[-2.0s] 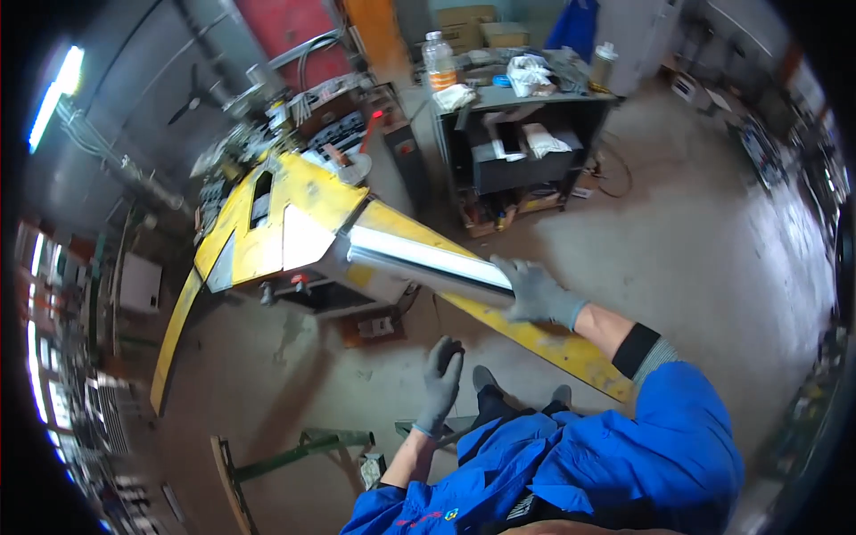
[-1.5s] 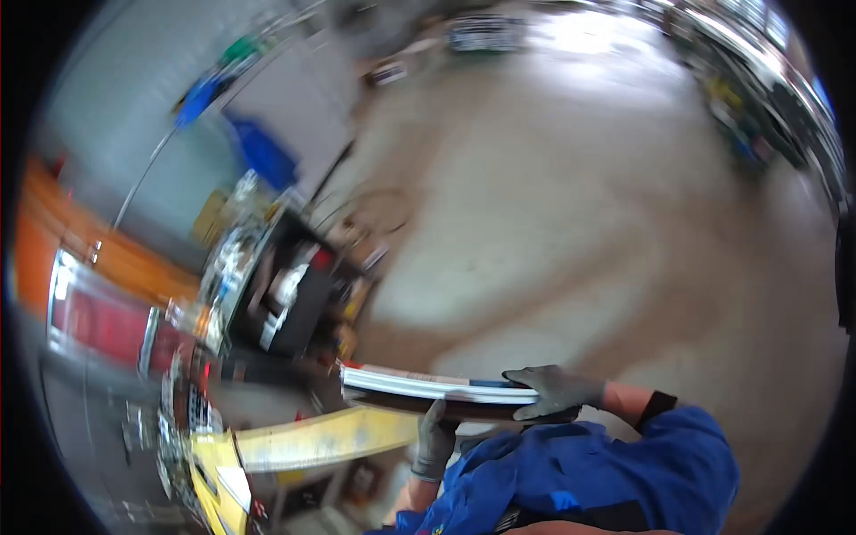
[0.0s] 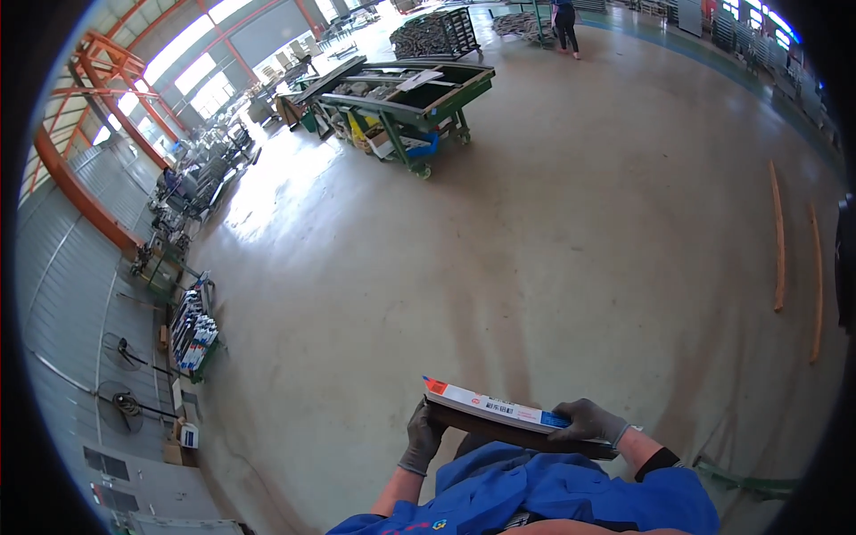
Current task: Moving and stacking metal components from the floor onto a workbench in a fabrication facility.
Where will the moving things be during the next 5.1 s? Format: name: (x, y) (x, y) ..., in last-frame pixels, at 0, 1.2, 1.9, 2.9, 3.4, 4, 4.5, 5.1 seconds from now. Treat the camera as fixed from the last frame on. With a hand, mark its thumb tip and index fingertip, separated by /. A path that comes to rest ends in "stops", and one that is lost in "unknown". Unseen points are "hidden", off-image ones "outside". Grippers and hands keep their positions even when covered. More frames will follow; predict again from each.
bundle of short aluminum profiles: (516, 424) (575, 134) (541, 71) (485, 34) (470, 26) (458, 20) (455, 16) (449, 10)
left hand: (427, 405)/(438, 395) (532, 124)/(535, 127) (508, 70)/(510, 73) (461, 39)/(461, 40) (450, 30)/(450, 31) (442, 25)/(442, 26) (439, 20)/(440, 22) (437, 11)/(437, 12)
right hand: (551, 441)/(554, 417) (593, 138)/(595, 141) (551, 68)/(554, 72) (491, 32)/(492, 34) (477, 25)/(478, 27) (462, 17)/(463, 18) (459, 14)/(459, 14) (454, 6)/(454, 8)

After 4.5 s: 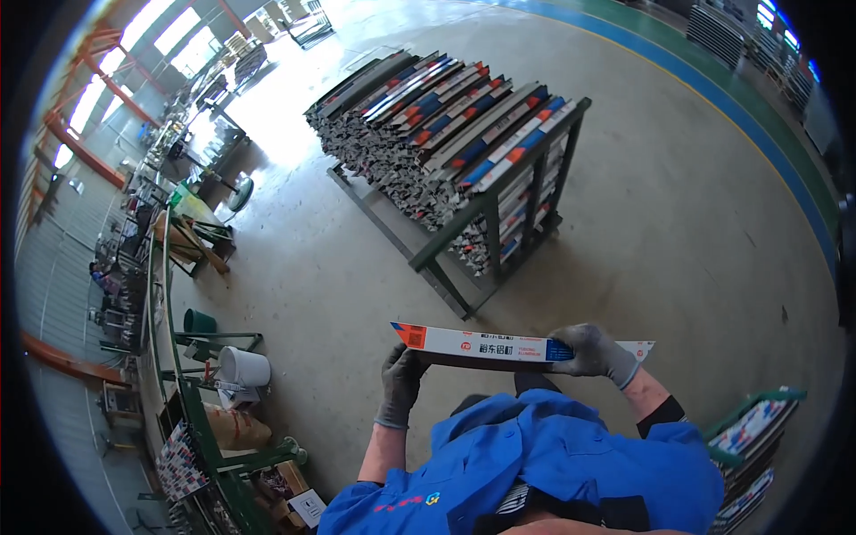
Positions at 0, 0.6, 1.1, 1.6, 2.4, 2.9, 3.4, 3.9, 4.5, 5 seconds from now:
bundle of short aluminum profiles: (519, 353) (503, 184) (481, 154) (468, 122) (473, 122) (477, 126) (480, 127) stops
left hand: (408, 349)/(413, 340) (410, 199)/(414, 194) (396, 162)/(400, 158) (395, 151)/(397, 150) (400, 183)/(406, 176) (412, 185)/(422, 188) (421, 192)/(423, 197) (429, 187)/(420, 194) (437, 189)/(425, 195) (460, 196)/(447, 200)
right hand: (553, 368)/(553, 342) (553, 176)/(542, 166) (519, 134)/(511, 141) (490, 99)/(484, 110) (485, 102)/(480, 114) (479, 111)/(477, 123) (479, 108)/(476, 112) (498, 128)/(480, 118) (486, 128)/(478, 123) (486, 132)/(479, 127)

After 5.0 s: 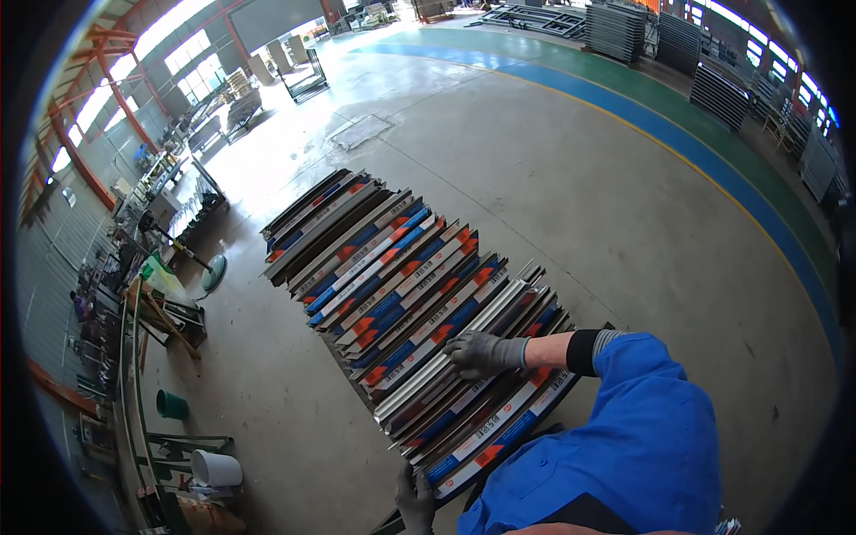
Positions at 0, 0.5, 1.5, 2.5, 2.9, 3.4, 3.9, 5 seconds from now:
left hand: (421, 474)/(408, 466) (431, 475)/(414, 465) (432, 476)/(413, 463) outside outside (642, 491)/(636, 483) (676, 418)/(668, 417) (756, 365)/(750, 366)
right hand: (463, 373)/(455, 361) (477, 385)/(465, 354) (514, 448)/(471, 427) outside outside outside (596, 531)/outside (736, 467)/(727, 471)

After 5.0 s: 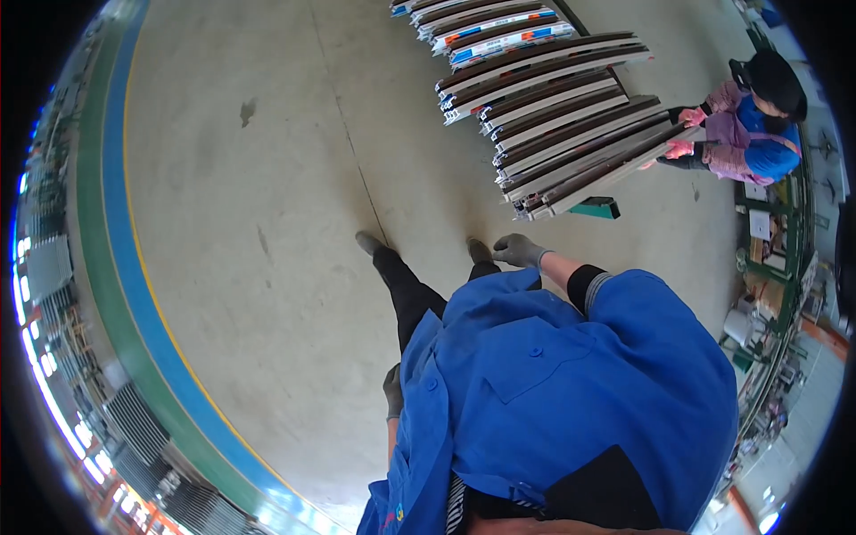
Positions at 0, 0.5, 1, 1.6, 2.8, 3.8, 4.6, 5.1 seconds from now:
left hand: (398, 366)/(401, 362) (246, 259)/(252, 258) (239, 176)/(245, 179) (227, 72)/(231, 75) outside outside outside outside
right hand: (495, 259)/(496, 251) (437, 258)/(445, 254) (390, 170)/(398, 172) (359, 49)/(368, 57) outside outside outside outside

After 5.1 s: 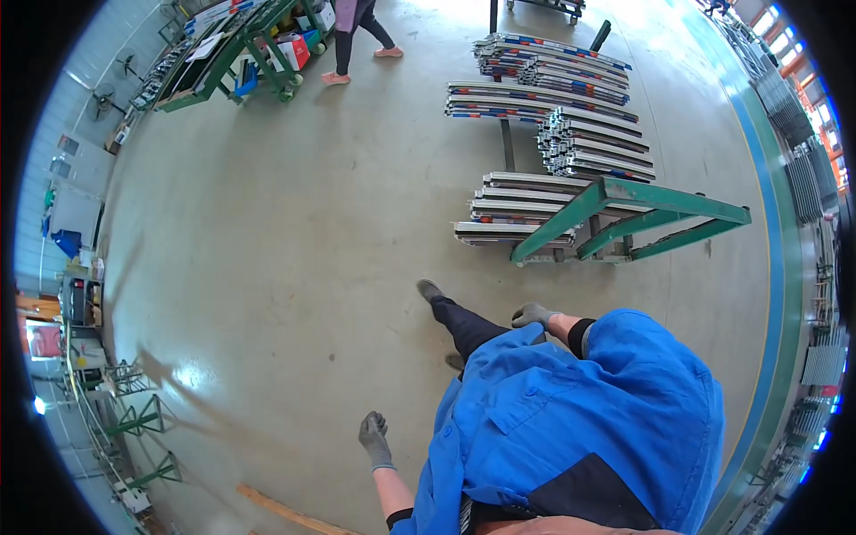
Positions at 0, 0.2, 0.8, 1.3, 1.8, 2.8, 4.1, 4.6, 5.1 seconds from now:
left hand: (370, 416)/(373, 413) (368, 404)/(372, 401) (327, 369)/(332, 377) (280, 321)/(286, 322) (265, 319)/(271, 321) (274, 292)/(280, 294) (273, 291)/(277, 292) (269, 282)/(275, 289) (256, 309)/(261, 318)
right hand: (514, 325)/(513, 323) (479, 307)/(482, 305) (406, 243)/(410, 244) (401, 251)/(409, 253) (368, 248)/(376, 250) (396, 238)/(401, 243) (394, 249)/(400, 248) stops

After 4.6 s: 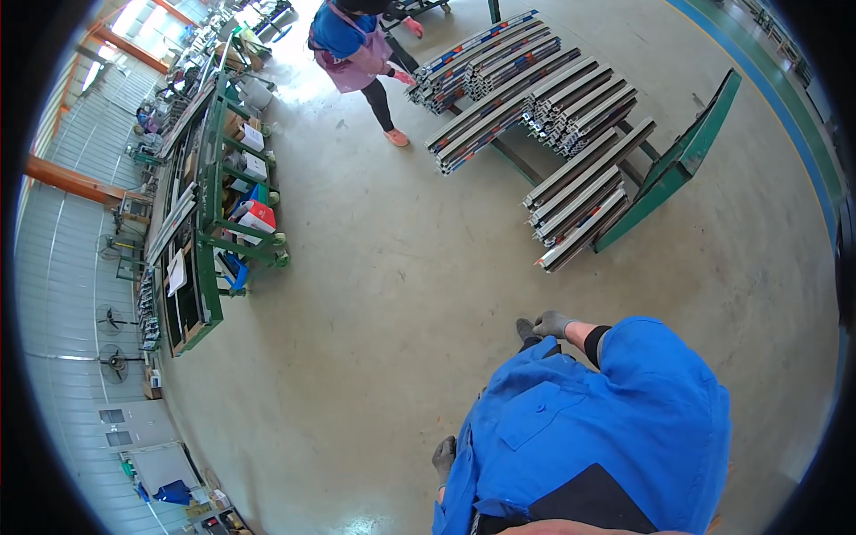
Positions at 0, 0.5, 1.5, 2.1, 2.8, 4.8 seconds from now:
left hand: (448, 439)/(454, 439) (455, 467)/(462, 469) (463, 431)/(461, 428) (445, 449)/(450, 446) (372, 462)/(377, 458) (230, 455)/(233, 454)
right hand: (536, 333)/(537, 329) (535, 333)/(536, 331) (546, 321)/(551, 323) (513, 320)/(514, 319) (393, 363)/(398, 360) (215, 387)/(217, 387)

